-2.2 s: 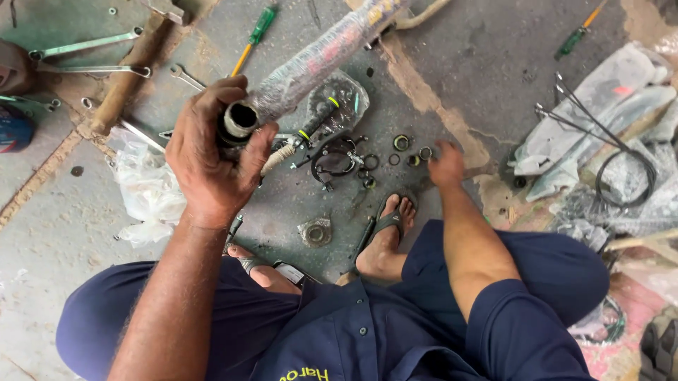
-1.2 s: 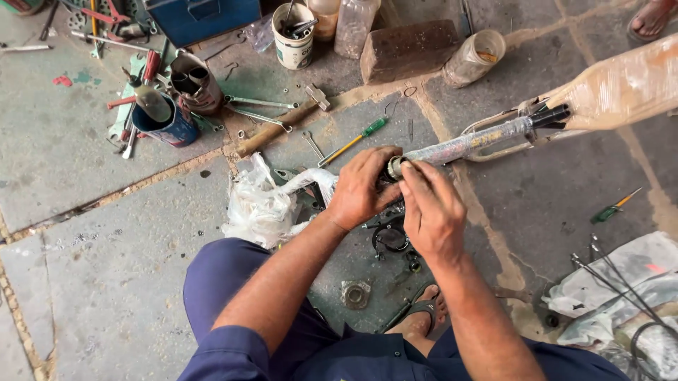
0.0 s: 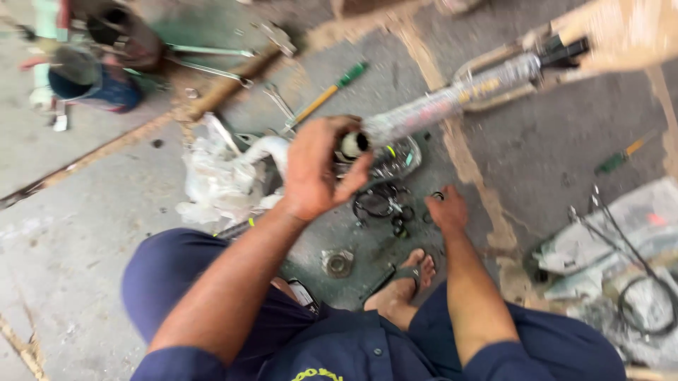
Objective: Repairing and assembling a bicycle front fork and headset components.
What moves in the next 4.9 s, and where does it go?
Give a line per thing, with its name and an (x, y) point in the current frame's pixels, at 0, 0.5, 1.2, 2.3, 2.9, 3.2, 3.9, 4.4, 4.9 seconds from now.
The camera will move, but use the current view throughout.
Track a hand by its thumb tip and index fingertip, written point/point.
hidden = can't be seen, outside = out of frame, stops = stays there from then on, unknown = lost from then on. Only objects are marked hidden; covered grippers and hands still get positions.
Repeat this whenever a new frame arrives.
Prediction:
black threaded headset cup: (438, 197) (403, 154) (358, 150) (380, 137) (380, 143) (382, 138) (368, 143) (377, 140) (375, 139)
left hand: (367, 155)/(350, 125) (375, 158)/(359, 127) (380, 162)/(361, 122) (382, 165)/(363, 126) (382, 164)/(362, 123) (381, 164)/(363, 124) (377, 161)/(361, 121) stops
right hand: (426, 199)/(440, 190) (416, 146)/(410, 140) (361, 183)/(359, 109) (380, 170)/(363, 119) (373, 180)/(355, 126) (373, 179)/(361, 117) (353, 170)/(351, 99) (362, 154)/(359, 97) (365, 181)/(359, 113)

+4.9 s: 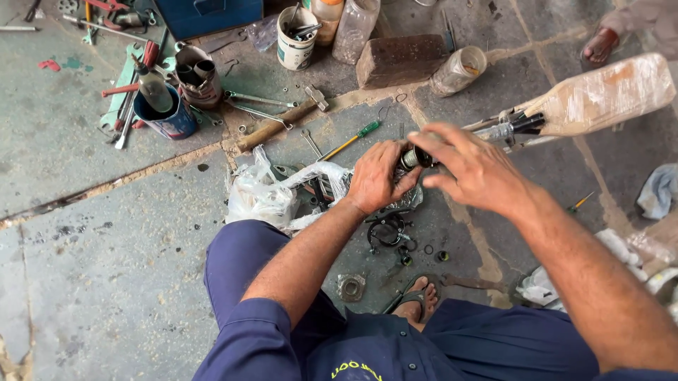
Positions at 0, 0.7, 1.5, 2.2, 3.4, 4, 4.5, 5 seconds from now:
right hand: (419, 182)/(416, 136) (414, 182)/(418, 139) (413, 183)/(421, 131) (399, 161)/(423, 154) (403, 171)/(409, 152) (406, 169)/(416, 137) (397, 162)/(424, 138) (402, 159)/(433, 163)

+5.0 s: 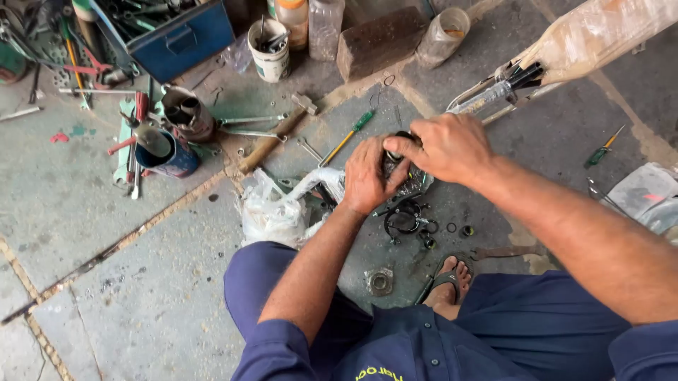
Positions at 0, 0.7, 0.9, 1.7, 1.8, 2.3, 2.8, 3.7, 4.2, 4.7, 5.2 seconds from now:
right hand: (393, 153)/(428, 148) (387, 163)/(409, 138) (391, 159)/(411, 140) (392, 159)/(412, 139) (382, 155)/(400, 135) (402, 165)/(405, 114) (393, 166)/(397, 126) (392, 158)/(398, 136) (386, 151)/(408, 135) (387, 156)/(418, 137) (385, 151)/(423, 150)

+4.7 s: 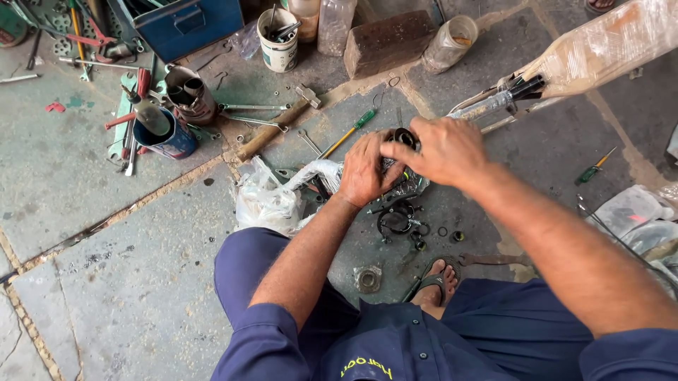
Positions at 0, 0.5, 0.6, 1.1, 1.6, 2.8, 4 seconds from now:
right hand: (389, 151)/(420, 136) (387, 146)/(425, 149) (388, 149)/(414, 137) (384, 145)/(408, 127) (386, 146)/(420, 145) (393, 160)/(407, 132) (386, 152)/(410, 136)

